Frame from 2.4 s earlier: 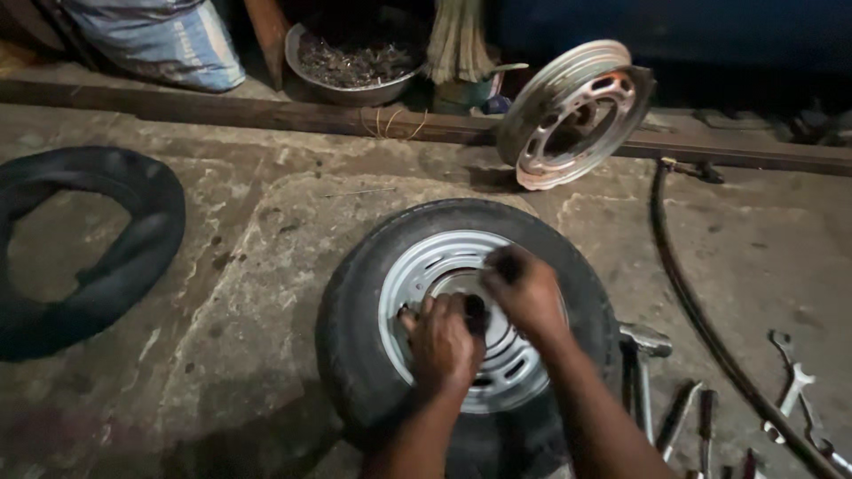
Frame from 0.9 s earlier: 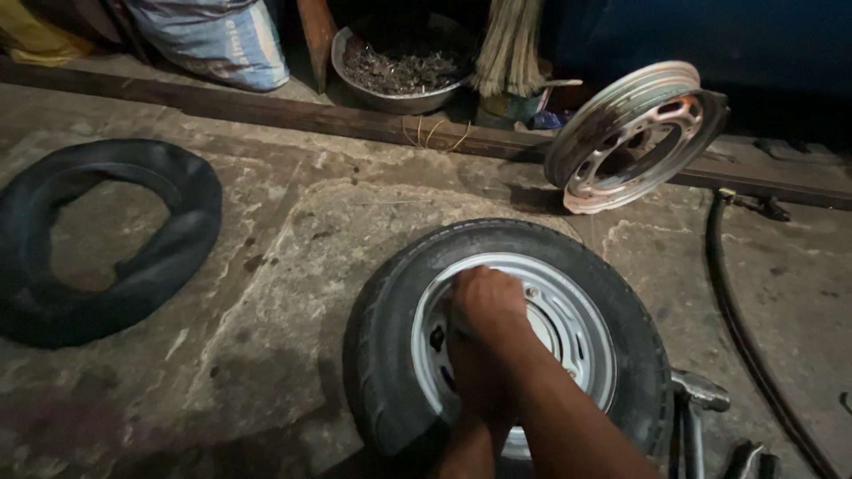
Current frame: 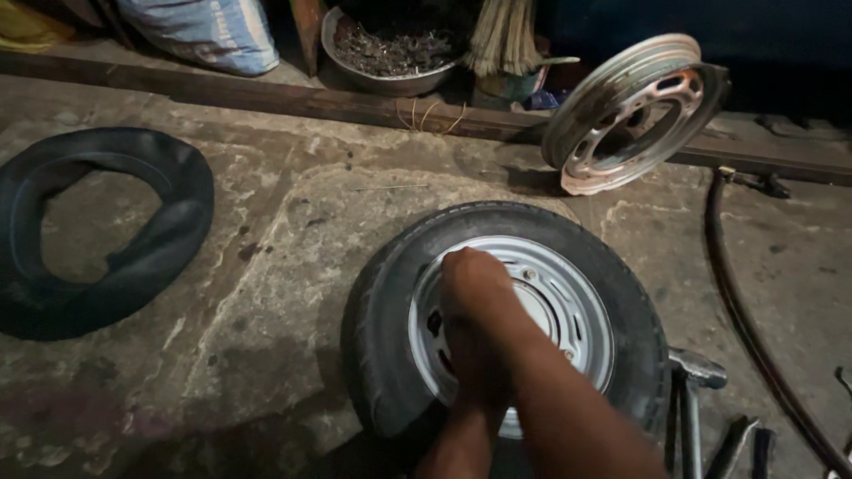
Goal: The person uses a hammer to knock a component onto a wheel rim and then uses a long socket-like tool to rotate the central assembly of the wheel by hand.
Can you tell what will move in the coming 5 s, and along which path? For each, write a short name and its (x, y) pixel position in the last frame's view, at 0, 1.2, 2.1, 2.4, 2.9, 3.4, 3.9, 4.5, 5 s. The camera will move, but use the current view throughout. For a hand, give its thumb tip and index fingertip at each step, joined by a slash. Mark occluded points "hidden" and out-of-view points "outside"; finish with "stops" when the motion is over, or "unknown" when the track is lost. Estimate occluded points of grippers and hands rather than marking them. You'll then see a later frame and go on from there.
left hand: (517, 323)/(496, 298) (523, 330)/(500, 308) (528, 328)/(504, 312) (518, 327)/(498, 318) (463, 311)/(449, 288) (466, 299)/(454, 286) (472, 293)/(456, 289) (470, 294)/(459, 290) (476, 306)/(463, 284)
right hand: (450, 285)/(458, 280) (273, 319)/(256, 265) (450, 287)/(459, 284) (531, 254)/(538, 260) (483, 353)/(521, 322) (493, 320)/(517, 317) (494, 318)/(518, 311) (495, 319)/(520, 315) (511, 327)/(532, 316)

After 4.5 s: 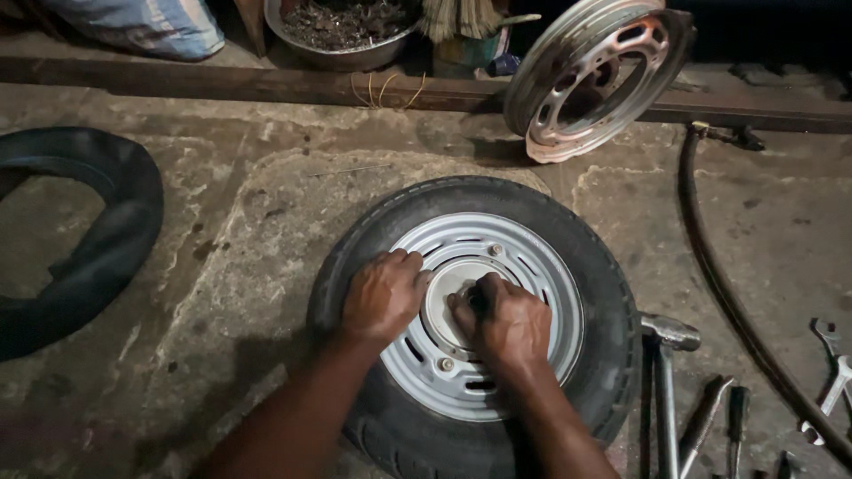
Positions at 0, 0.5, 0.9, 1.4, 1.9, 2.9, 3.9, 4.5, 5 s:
T-handle socket wrench: outside outside outside outside outside (377, 270) (396, 261) (387, 264) (379, 237)
flat steel tire lever: (785, 466) (785, 466) (785, 466) outside outside stops
left hand: (426, 274)/(415, 271) (433, 287)/(418, 264) (472, 314)/(456, 261) (489, 309)/(472, 283) (463, 338)/(449, 298) (400, 322)/(390, 292) (396, 316)/(384, 287) (379, 323)/(332, 280) (306, 323)/(328, 341)
right hand: (451, 299)/(478, 293) (466, 307)/(490, 293) (751, 447)/(757, 453) outside outside (401, 279)/(398, 266) (428, 281)/(418, 228) (461, 290)/(409, 235) (408, 265)/(420, 239)

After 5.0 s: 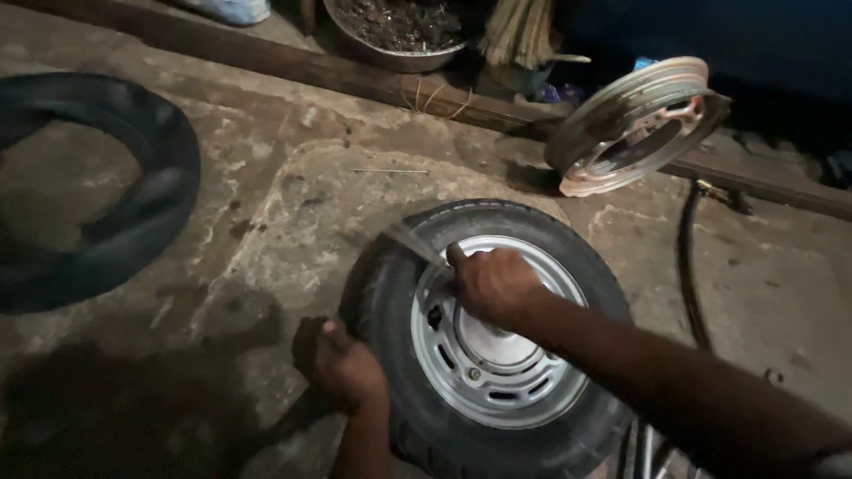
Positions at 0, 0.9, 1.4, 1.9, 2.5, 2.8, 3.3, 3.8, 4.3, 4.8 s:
T-handle socket wrench: (447, 270) (460, 298) (451, 295) (436, 296) (449, 295) (453, 300) (461, 283) (446, 281) (457, 276) (441, 288)
left hand: (334, 324)/(348, 341) (346, 324)/(356, 347) (341, 321)/(343, 338) (359, 323)/(361, 342) (348, 322)/(351, 342) (351, 320)/(359, 342) (353, 316)/(357, 331) (348, 319)/(358, 337) (356, 319)/(359, 337) (342, 319)/(350, 332)
right hand: (452, 290)/(463, 265) (472, 301)/(448, 272) (452, 288)/(448, 271) (441, 287)/(426, 251) (457, 286)/(456, 274) (451, 286)/(477, 285) (458, 296)/(480, 295) (459, 292)/(470, 248) (472, 297)/(475, 281) (451, 296)/(412, 269)

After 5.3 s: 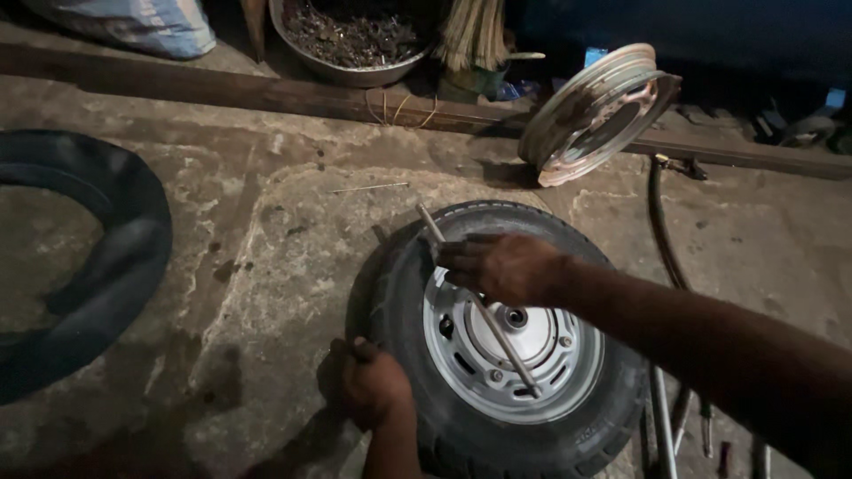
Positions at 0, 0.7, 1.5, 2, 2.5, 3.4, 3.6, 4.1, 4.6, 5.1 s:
T-handle socket wrench: (473, 293) (454, 278) (451, 285) (470, 289) (467, 287) (469, 283) (467, 281) (463, 278) (464, 278) (484, 258)
left hand: (354, 336)/(362, 355) (352, 337)/(355, 351) (354, 337)/(368, 359) (352, 338)/(360, 356) (351, 339)/(354, 352) (348, 337)/(342, 347) (347, 337)/(347, 350) (352, 342)/(356, 353) (377, 332)/(365, 342) (390, 320)/(364, 354)
right hand: (474, 291)/(447, 272) (465, 291)/(457, 277) (469, 308)/(476, 301) (461, 285)/(427, 281) (470, 303)/(465, 270) (477, 278)/(478, 256) (504, 291)/(503, 277) (400, 385)/(395, 384) (375, 285)/(384, 281) (482, 267)/(477, 250)

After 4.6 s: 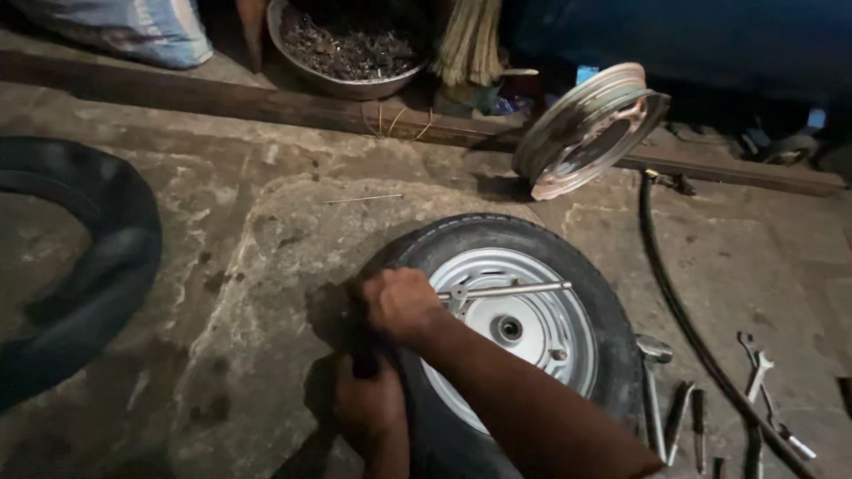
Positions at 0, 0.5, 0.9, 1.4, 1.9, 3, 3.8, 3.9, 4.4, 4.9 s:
T-handle socket wrench: (459, 294) (479, 274) (533, 271) (532, 280) (535, 278) (529, 277) (530, 271) (536, 273) (531, 278) (534, 272)
left hand: (373, 349)/(359, 361) (386, 337)/(360, 372) (381, 340)/(358, 378) stops
right hand: (371, 302)/(380, 298) (477, 283)/(471, 267) (534, 278)/(522, 266) (537, 273)/(529, 281) (552, 275)/(524, 262) (540, 264)/(528, 246) (542, 281)/(540, 246) (531, 276)/(522, 234) (542, 287)/(523, 248) (549, 285)/(528, 257)

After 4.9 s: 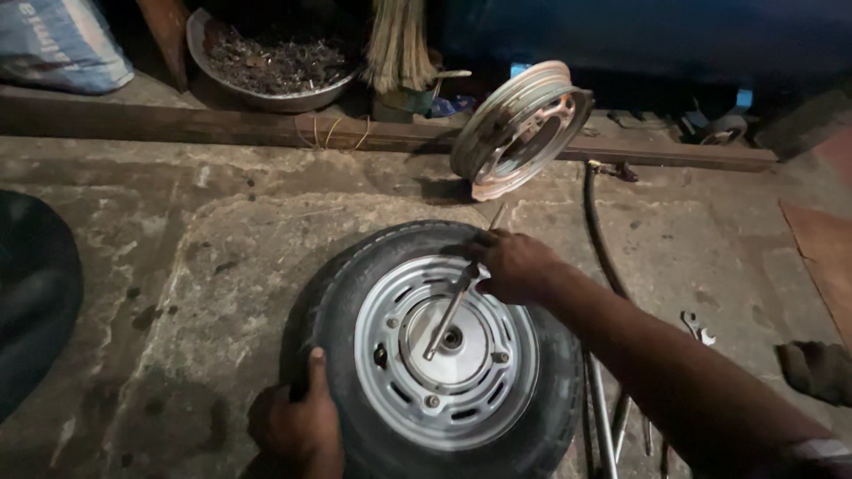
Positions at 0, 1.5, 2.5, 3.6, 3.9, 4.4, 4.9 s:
T-handle socket wrench: (471, 273) (468, 279) (463, 272) (524, 339) (517, 348) (510, 344) (516, 347)
left hand: (318, 355)/(297, 398) (319, 357)/(296, 401) (315, 354)/(292, 401) (323, 353)/(299, 386) (321, 346)/(299, 384) (317, 349)/(292, 376) (325, 351)/(299, 372)
right hand: (485, 285)/(465, 258) (464, 263)/(466, 223) (467, 289)/(422, 293) (526, 360)/(520, 344) (517, 360)/(511, 348) (540, 350)/(520, 314) (565, 391)/(566, 352)

